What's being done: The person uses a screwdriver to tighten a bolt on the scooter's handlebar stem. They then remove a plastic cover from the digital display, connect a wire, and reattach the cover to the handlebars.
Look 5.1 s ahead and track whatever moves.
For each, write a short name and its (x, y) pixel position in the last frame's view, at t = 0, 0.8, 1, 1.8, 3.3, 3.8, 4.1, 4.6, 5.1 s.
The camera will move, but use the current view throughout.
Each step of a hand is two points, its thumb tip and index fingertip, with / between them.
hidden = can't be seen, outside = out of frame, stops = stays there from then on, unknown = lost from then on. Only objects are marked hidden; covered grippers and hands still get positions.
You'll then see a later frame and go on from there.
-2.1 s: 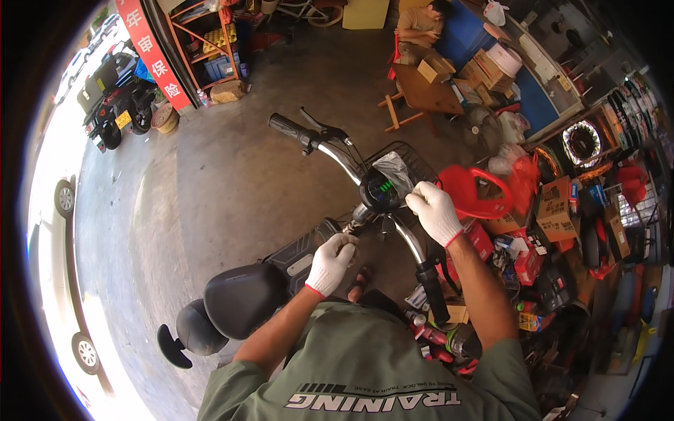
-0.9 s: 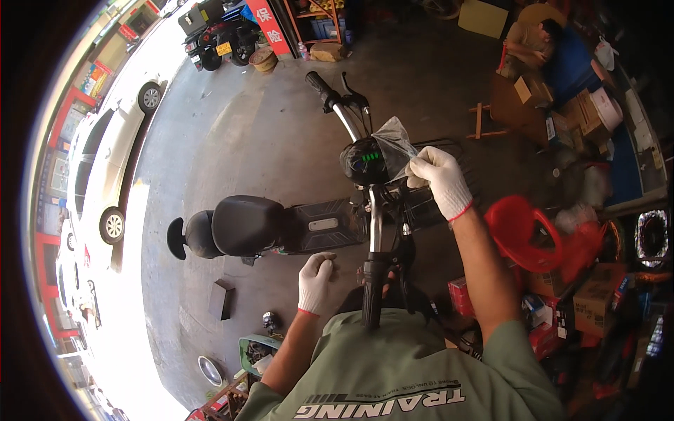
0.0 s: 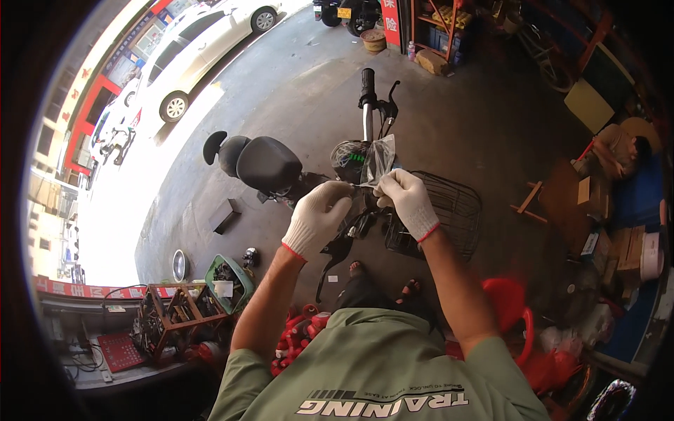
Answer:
clear plastic film cover: (379, 160) (385, 172) (388, 171) (399, 167) (379, 168) (378, 161) (373, 159) (366, 163) (361, 166)
left hand: (343, 201)/(347, 191) (354, 198)/(362, 187) (347, 186)/(353, 176) (385, 170)/(385, 157) (368, 151)/(365, 152) (368, 151)/(367, 147) (343, 149)/(349, 144) (353, 144)/(357, 139) (369, 153)/(365, 154)
right hand: (386, 172)/(384, 185) (406, 156)/(408, 167) (411, 155)/(412, 164) (415, 166)/(412, 167) (383, 152)/(380, 155) (379, 144)/(377, 140) (395, 160)/(395, 155) (393, 187)/(391, 180) (389, 189)/(391, 180)

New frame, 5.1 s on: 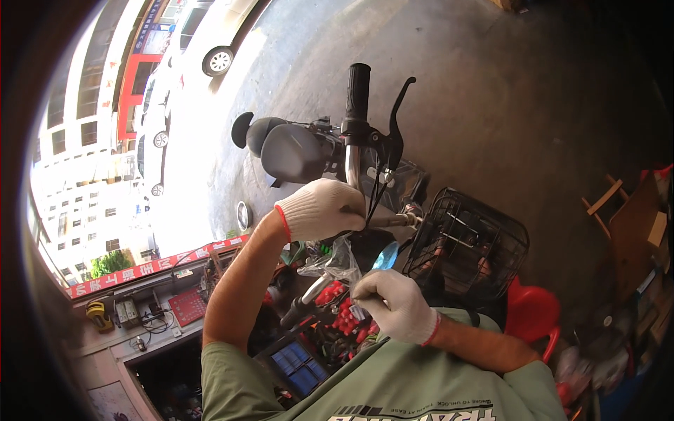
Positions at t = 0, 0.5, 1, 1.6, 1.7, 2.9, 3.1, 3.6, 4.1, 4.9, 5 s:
clear plastic film cover: (334, 261) (336, 267) (351, 277) (354, 296) (353, 295) (325, 284) (313, 302) (395, 311) (455, 307) (401, 251) (400, 251)
left hand: (355, 225)/(355, 218) (348, 194)/(345, 192) (349, 298)/(353, 260) (355, 310)/(352, 309) (349, 309)/(345, 308) (315, 300)/(310, 295) (305, 305)/(300, 300) (310, 300)/(304, 290) (346, 283)/(340, 276) (395, 320)/(398, 312) (398, 320)/(400, 312)
right hand: (360, 300)/(361, 294) (360, 300)/(363, 294) (362, 305)/(361, 302) (406, 285)/(401, 280) (401, 283)/(394, 281) (335, 271)/(331, 270) (326, 290)/(321, 289) (410, 293)/(406, 289) (461, 272)/(457, 273) (403, 234)/(405, 228) (401, 234)/(404, 228)

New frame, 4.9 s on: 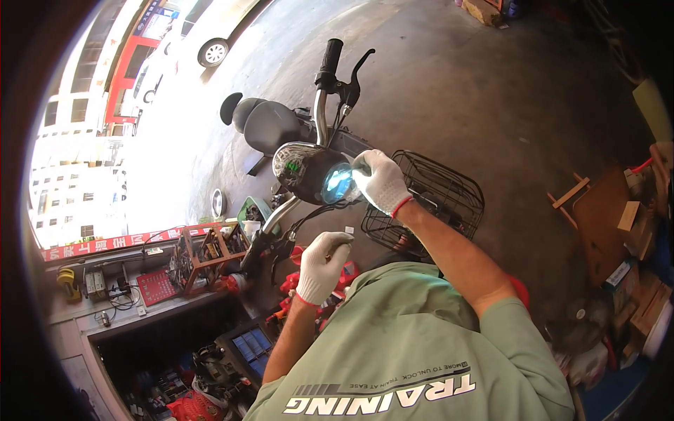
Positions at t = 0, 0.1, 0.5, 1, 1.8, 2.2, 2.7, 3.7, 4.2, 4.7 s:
clear plastic film cover: (355, 187) (354, 187) (357, 191) (356, 188) (361, 189) (362, 193) (362, 186) (345, 188) (353, 185) (342, 196)
left hand: (346, 248)/(349, 240) (349, 248)/(351, 240) (325, 236)/(326, 227) (284, 195)/(277, 181) (285, 196)/(278, 184) (282, 198)/(276, 183) (275, 204)/(272, 191) stops
right hand: (357, 172)/(359, 167) (355, 171)/(358, 166) (361, 173)/(361, 171) (356, 169)/(360, 167) (363, 166)/(364, 167) (367, 171)/(368, 170) (370, 174)/(367, 171) (347, 182)/(349, 176) (350, 195)/(354, 173) (350, 210)/(348, 209)

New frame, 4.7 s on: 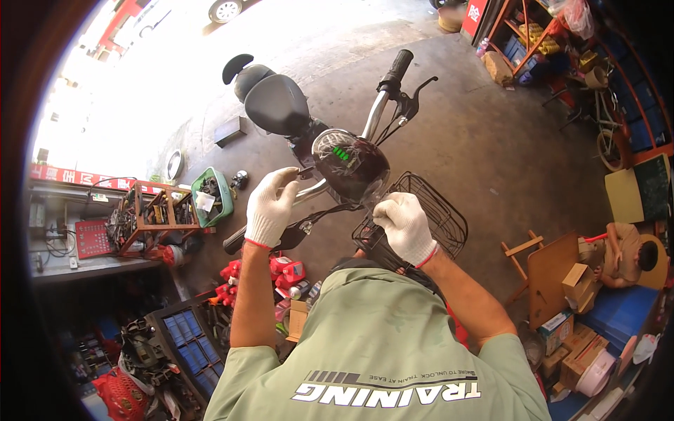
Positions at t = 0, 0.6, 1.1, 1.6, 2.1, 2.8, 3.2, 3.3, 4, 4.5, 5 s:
clear plastic film cover: (377, 201) (406, 212) (420, 212) (374, 212) hidden hidden hidden hidden hidden hidden hidden
left hand: (294, 184)/(294, 170) (293, 183)/(293, 170) (309, 181)/(306, 169) (359, 211)/(386, 200) (347, 213)/(362, 209) (334, 221)/(343, 215) (326, 214)/(335, 206) (324, 211)/(332, 203) (334, 212)/(344, 205) (391, 248)/(395, 253) (427, 262)/(432, 260)
right hand: (379, 217)/(382, 215) (416, 221)/(418, 218) (439, 202)/(435, 198) (383, 219)/(385, 199) (391, 201)/(383, 187) (368, 157)/(365, 157) (349, 169)/(348, 156) (345, 169)/(348, 156) (350, 156)/(354, 149) (461, 268)/(461, 267) (503, 307)/(501, 307)

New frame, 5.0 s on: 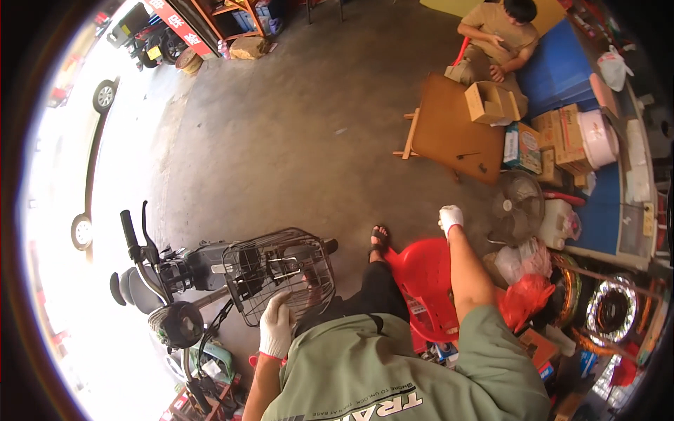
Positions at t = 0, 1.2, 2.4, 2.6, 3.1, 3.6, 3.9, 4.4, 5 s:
small thin black screwdriver: (469, 155) (312, 257) (168, 379) (162, 372) (156, 369) stops
left hand: (285, 307)/(290, 298) (282, 300)/(279, 288) (168, 346)/(163, 342) (167, 340)/(161, 335) (168, 337)/(163, 333) (169, 337)/(163, 332) (169, 336)/(162, 332) (169, 330)/(163, 327) (166, 328)/(161, 324)
right hand: (442, 209)/(439, 211) (342, 246)/(322, 234) (207, 337)/(205, 335) (198, 332)/(198, 331) (194, 332)/(194, 332) (196, 333)/(197, 334) (192, 334)/(194, 335) (193, 335)/(193, 336) (188, 332)/(188, 334)

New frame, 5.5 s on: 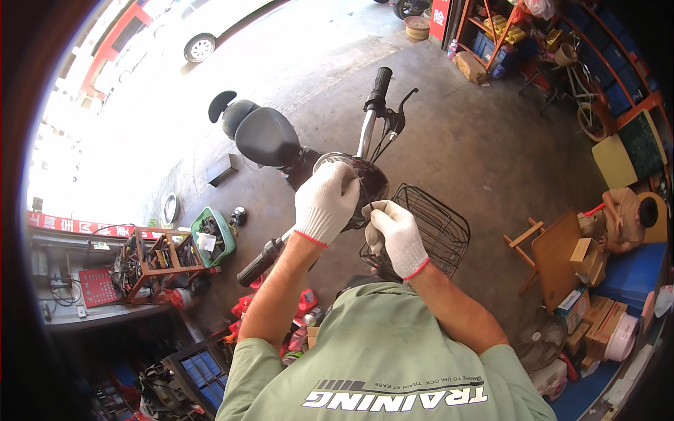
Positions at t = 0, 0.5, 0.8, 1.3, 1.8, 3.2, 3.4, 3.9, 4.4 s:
small thin black screwdriver: (368, 198) (367, 196) (368, 198) (369, 193) (368, 192) (369, 175) (366, 165) (366, 173) (364, 186)
left hand: (353, 181)/(349, 176) (356, 179)/(351, 173) (354, 175)/(350, 173) (354, 175)/(349, 174) (354, 176)/(349, 173) (349, 169)/(334, 175) (339, 166)/(336, 171) (337, 170)/(333, 177) (338, 166)/(336, 177)
right hand: (374, 212)/(366, 213) (371, 209)/(364, 210) (373, 210)/(365, 211) (374, 205)/(365, 206) (372, 204)/(364, 206) (382, 182)/(377, 180) (379, 166)/(375, 163) (380, 173)/(377, 170) (377, 181)/(377, 181)

